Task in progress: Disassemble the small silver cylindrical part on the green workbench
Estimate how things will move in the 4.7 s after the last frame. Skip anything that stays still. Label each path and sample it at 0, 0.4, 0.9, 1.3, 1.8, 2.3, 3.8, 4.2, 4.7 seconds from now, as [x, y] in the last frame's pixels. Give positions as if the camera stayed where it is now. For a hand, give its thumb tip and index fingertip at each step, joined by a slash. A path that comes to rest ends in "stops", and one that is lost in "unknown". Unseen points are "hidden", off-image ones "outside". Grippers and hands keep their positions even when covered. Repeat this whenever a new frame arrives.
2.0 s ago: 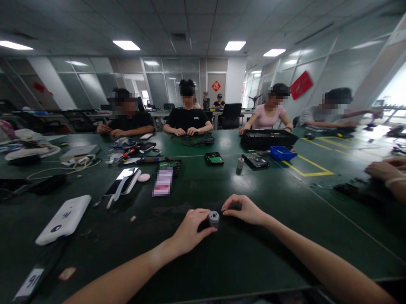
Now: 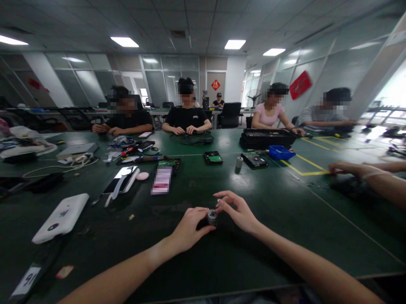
right hand: [220, 202]/[215, 196] [214, 215]/[210, 203] [221, 202]/[222, 193] [229, 216]/[223, 201] [229, 218]/[225, 211] [219, 208]/[221, 203] [216, 214]/[212, 204] [218, 206]/[215, 201] [233, 218]/[225, 204]

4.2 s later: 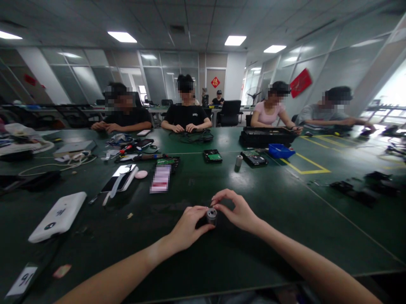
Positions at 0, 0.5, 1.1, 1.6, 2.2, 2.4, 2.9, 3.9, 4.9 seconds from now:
right hand: [218, 205]/[215, 200] [233, 217]/[225, 203] [216, 207]/[219, 204] [215, 210]/[217, 212] [222, 196]/[219, 194] [219, 202]/[215, 195] [215, 207]/[213, 202] [220, 204]/[221, 195] [221, 199]/[220, 201]

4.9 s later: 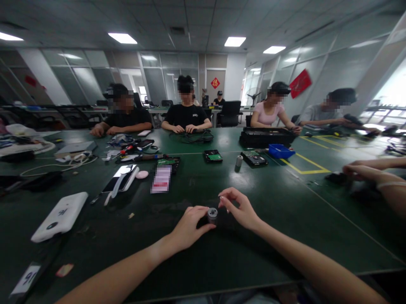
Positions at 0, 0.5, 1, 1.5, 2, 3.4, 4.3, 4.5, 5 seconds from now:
right hand: [222, 199]/[220, 200] [223, 201]/[223, 213] [216, 206]/[218, 198] [230, 217]/[224, 206] [221, 207]/[218, 206] [225, 191]/[228, 203] [229, 214]/[225, 212] [232, 220]/[224, 207] [220, 207]/[216, 205]

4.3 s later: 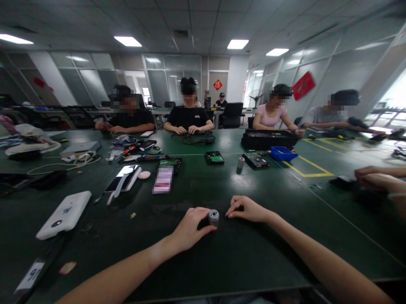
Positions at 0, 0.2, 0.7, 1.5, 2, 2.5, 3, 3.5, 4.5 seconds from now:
right hand: [230, 216]/[226, 214] [234, 222]/[226, 209] [221, 209]/[217, 207] [215, 213]/[212, 212] [216, 212]/[220, 215] [217, 207]/[216, 211] [218, 208]/[214, 210] [219, 206]/[217, 208] [223, 207]/[220, 205]

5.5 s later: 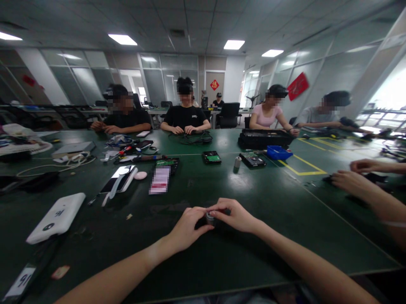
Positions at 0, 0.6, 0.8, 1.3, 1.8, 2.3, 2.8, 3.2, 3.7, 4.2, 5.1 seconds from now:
right hand: [213, 213]/[207, 211] [213, 214]/[208, 210] [212, 212]/[208, 210] [226, 220]/[221, 213] [219, 208]/[218, 206] [211, 212]/[209, 210] [210, 213]/[210, 211] [225, 190]/[227, 210] [211, 214]/[208, 211] [230, 219]/[225, 213] [214, 214]/[210, 212]

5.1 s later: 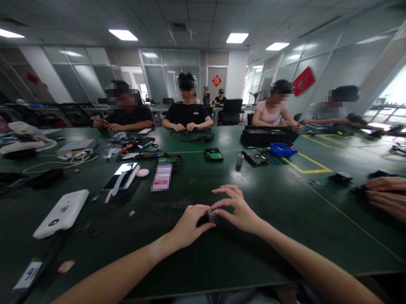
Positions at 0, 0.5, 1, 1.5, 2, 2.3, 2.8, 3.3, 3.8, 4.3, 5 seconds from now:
left hand: [214, 226]/[215, 213] [214, 227]/[215, 213] [214, 226]/[215, 212] [212, 215]/[216, 209] [216, 210]/[215, 210] [216, 211]/[217, 211] [201, 209]/[196, 208] [203, 212]/[199, 207] [212, 211]/[210, 209] [212, 220]/[210, 201] [214, 226]/[212, 202]
right hand: [216, 212]/[212, 210] [216, 207]/[215, 210] [217, 209]/[214, 204] [215, 231]/[211, 200] [214, 227]/[213, 197] [215, 228]/[212, 198] [214, 228]/[212, 200] [213, 227]/[211, 203] [212, 228]/[210, 209] [215, 220]/[210, 207] [216, 208]/[213, 203]

